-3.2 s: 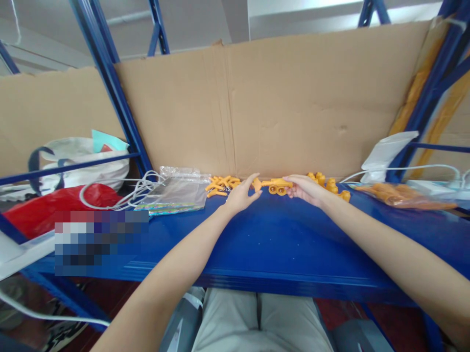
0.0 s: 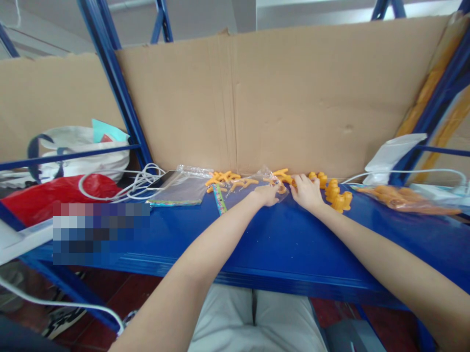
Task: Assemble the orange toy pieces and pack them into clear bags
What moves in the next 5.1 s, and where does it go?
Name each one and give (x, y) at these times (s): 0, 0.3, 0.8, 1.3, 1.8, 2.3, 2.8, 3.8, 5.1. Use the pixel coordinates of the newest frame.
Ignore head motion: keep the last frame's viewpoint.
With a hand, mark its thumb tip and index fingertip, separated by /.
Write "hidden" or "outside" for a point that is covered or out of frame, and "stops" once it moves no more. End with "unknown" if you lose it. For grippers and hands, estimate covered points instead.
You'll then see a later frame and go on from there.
clear plastic bag with colorful header: (247, 191) (245, 190) (244, 189) (255, 187) (259, 195) (260, 196) (269, 188) (269, 190) hidden
orange toy horn piece with T-handle: (285, 176) (292, 177) (291, 179) (285, 183) (271, 198) (268, 195) (272, 184) (258, 191) (259, 208)
left hand: (278, 199)/(279, 187) (274, 199)/(277, 197) (270, 190)/(272, 190) (272, 187)/(281, 186) (254, 187)/(258, 181) (235, 189)/(232, 192) (243, 185)/(248, 188) (244, 184)/(249, 185) unknown
right hand: (292, 185)/(291, 181) (301, 174)/(301, 169) (304, 173)/(304, 171) (285, 183)/(286, 180) (283, 201)/(275, 195) (275, 203)/(272, 201) (278, 192)/(274, 187) (275, 199)/(267, 191) (293, 191)/(290, 188)

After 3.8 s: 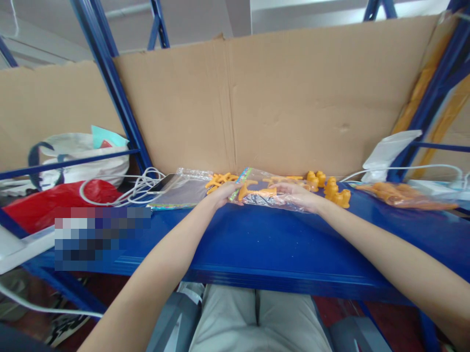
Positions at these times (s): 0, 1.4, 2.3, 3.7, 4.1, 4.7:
clear plastic bag with colorful header: (268, 191) hidden (260, 202) (266, 202) stops
orange toy horn piece with T-handle: (258, 192) (253, 210) stops
orange toy horn piece with T-handle: (292, 180) (293, 181) (305, 175) (267, 195) (264, 197) (262, 191)
right hand: (274, 199)/(266, 192) (292, 191)/(289, 187) (311, 166)/(308, 164) (279, 194)/(275, 192) (272, 200)/(269, 194) (272, 195)/(270, 189)

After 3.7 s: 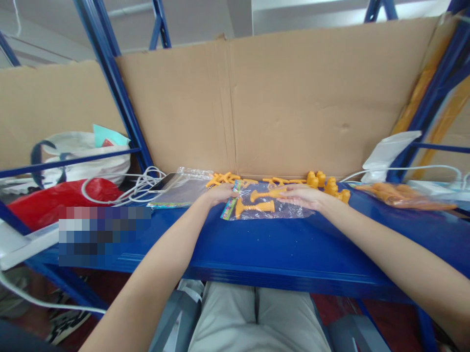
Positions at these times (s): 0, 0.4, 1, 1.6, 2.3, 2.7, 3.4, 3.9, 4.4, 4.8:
orange toy horn piece with T-handle: (267, 195) (264, 196) (262, 190) (252, 194) (257, 197) stops
orange toy horn piece with T-handle: (280, 184) (280, 184) (280, 184) (280, 184) (280, 184) (280, 184) (282, 186) (282, 188) (302, 163) (299, 194)
right hand: (279, 193)/(275, 191) (272, 199)/(269, 193) (272, 195)/(270, 188) (267, 201)/(263, 195) (267, 204)/(261, 204) (272, 205)/(266, 205) (279, 188)/(278, 187) (283, 187)/(283, 191) (310, 156)/(310, 161) (309, 194)/(306, 196)

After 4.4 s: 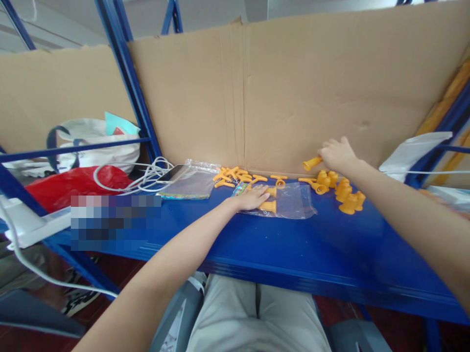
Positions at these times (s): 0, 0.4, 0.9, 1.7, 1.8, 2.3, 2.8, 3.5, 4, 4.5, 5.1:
orange toy horn piece with T-handle: (315, 161) (310, 194) (293, 189) (291, 194) (288, 193) (287, 197) (278, 195) (275, 192) (269, 188) (271, 194) (270, 192)
left hand: (270, 194)/(267, 187) (270, 194)/(268, 187) (265, 187)/(266, 192) (267, 187)/(267, 186) (267, 187)/(266, 185) (267, 189)/(264, 185) (263, 186)/(263, 182) (259, 182)/(260, 180) (256, 179)/(260, 178) (266, 192)/(265, 194) (269, 198)/(265, 199)
right hand: (324, 155)/(322, 159) (319, 194)/(316, 196) (296, 192)/(298, 196) (295, 195)/(298, 202) (291, 195)/(294, 201) (289, 200)/(298, 208) (290, 194)/(277, 190) (287, 196)/(288, 191) (285, 195)/(284, 189) (277, 193)/(274, 195) (276, 199)/(271, 197)

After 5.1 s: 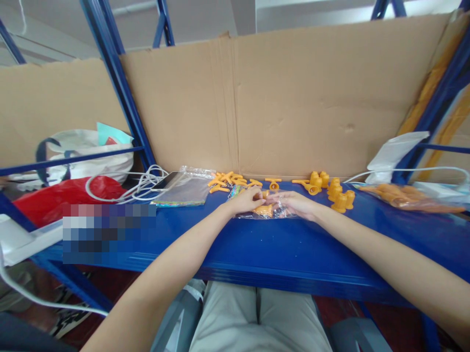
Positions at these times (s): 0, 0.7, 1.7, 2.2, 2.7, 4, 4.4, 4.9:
orange toy horn piece with T-handle: (303, 184) (302, 182) (293, 199) (285, 197) (275, 200) (268, 196) stops
left hand: (263, 201)/(260, 203) (263, 197)/(261, 202) (259, 192)/(261, 193) (253, 186)/(254, 185) (263, 196)/(257, 187) (255, 186)/(255, 186) (258, 190)/(258, 189) (260, 193)/(259, 191)
right hand: (270, 202)/(265, 200) (302, 189)/(297, 190) (298, 202)/(299, 199) (283, 204)/(290, 207) (273, 201)/(271, 201) (274, 196)/(276, 198) (274, 204)/(281, 213) (287, 173)/(285, 175)

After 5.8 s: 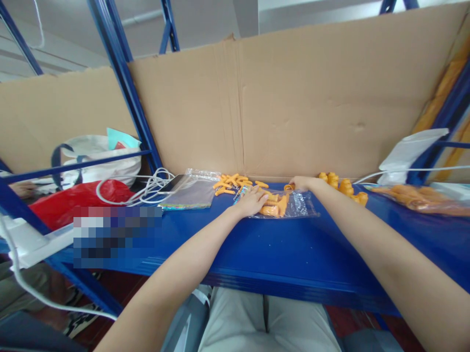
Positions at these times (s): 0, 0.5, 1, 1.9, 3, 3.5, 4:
clear plastic bag with colorful header: (280, 203) (279, 203) (280, 203) (277, 201) (272, 201) stops
orange toy horn piece with T-handle: (289, 188) (301, 180) (321, 201) (295, 196) (280, 202) (273, 201) (273, 202)
left hand: (267, 196)/(267, 194) (267, 196)/(267, 193) (270, 198)/(270, 196) (261, 190)/(261, 191) (273, 190)/(276, 192) (264, 185)/(263, 184) (253, 187)/(246, 194)
right hand: (295, 194)/(291, 193) (310, 182)/(305, 183) (331, 198)/(326, 200) (297, 202)/(296, 201) (284, 202)/(275, 198) (277, 207)/(273, 200) (281, 200)/(287, 209)

